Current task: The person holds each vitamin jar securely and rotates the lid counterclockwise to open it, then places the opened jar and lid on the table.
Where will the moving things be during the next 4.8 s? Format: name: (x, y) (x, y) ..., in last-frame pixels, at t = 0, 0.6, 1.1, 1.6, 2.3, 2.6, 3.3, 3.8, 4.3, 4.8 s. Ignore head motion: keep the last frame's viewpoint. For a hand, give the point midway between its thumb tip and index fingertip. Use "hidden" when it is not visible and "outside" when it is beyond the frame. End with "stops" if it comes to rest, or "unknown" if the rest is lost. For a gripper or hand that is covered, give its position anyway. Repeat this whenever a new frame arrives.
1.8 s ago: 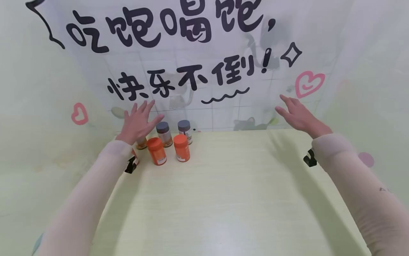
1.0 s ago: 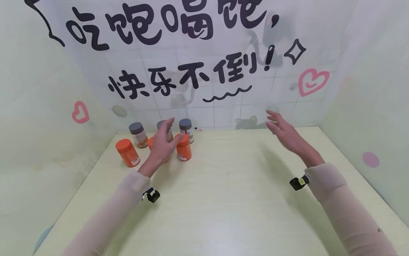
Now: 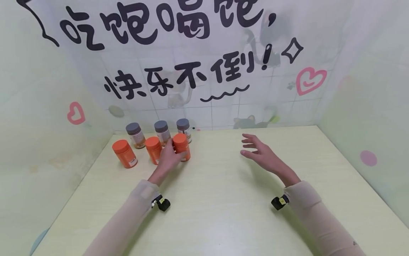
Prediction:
orange vitamin jar: (182, 150) (198, 150) (214, 157) (220, 167) (223, 173) stops
orange jar lid: (180, 139) (204, 141) (221, 150) (227, 159) (231, 161) stops
left hand: (177, 146) (196, 147) (213, 157) (221, 169) (222, 172) (219, 171) stops
right hand: (236, 143) (227, 148) (222, 150) (224, 162) (226, 165) (227, 165) (227, 166) (226, 165) (229, 165) (225, 167)

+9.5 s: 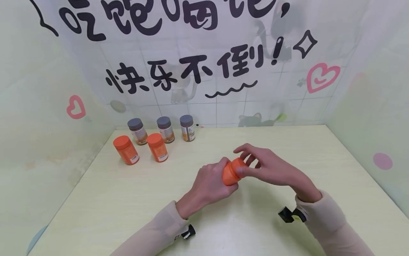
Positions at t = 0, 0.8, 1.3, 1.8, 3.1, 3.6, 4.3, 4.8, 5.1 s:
right hand: (230, 164) (231, 168) (235, 165) (235, 167) (236, 170) (232, 167) (231, 170) (232, 170) (235, 167)

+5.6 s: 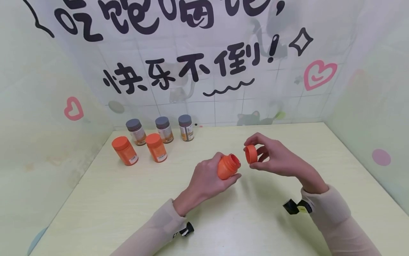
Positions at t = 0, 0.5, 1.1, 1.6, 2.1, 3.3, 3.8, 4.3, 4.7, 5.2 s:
orange vitamin jar: (228, 166) (231, 154) (247, 147) (275, 143) (288, 137) (290, 134) stops
orange jar lid: (251, 154) (267, 141) (290, 129) (308, 126) (313, 127) (315, 131) (308, 138) (301, 145) (299, 148) (299, 148)
left hand: (227, 170) (225, 165) (234, 156) (256, 145) (271, 138) (266, 141) (200, 134) (152, 125) (149, 128) (152, 134)
right hand: (242, 157) (257, 144) (280, 129) (297, 125) (302, 126) (303, 128) (298, 136) (294, 143) (291, 147) (290, 147)

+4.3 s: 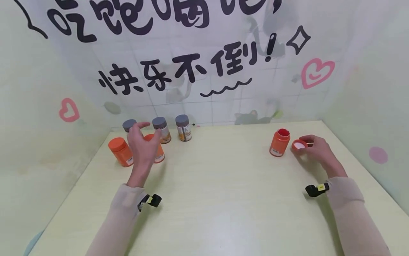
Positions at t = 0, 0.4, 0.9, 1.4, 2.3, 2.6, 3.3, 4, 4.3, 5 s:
orange vitamin jar: (158, 153) (158, 153) (157, 152) (157, 151) (180, 148) (192, 151) (217, 165) (224, 173) (226, 175) (226, 178)
orange jar lid: (150, 138) (150, 138) (150, 140) (151, 140) (179, 135) (193, 138) (224, 154) (233, 162) (235, 163) (235, 165)
left hand: (148, 126) (145, 130) (149, 135) (152, 141) (183, 140) (194, 147) (217, 166) (220, 172) (220, 172) (223, 177)
right hand: (292, 143) (290, 147) (289, 147) (290, 147) (262, 153) (256, 149) (231, 151) (226, 166) (228, 167) (231, 168)

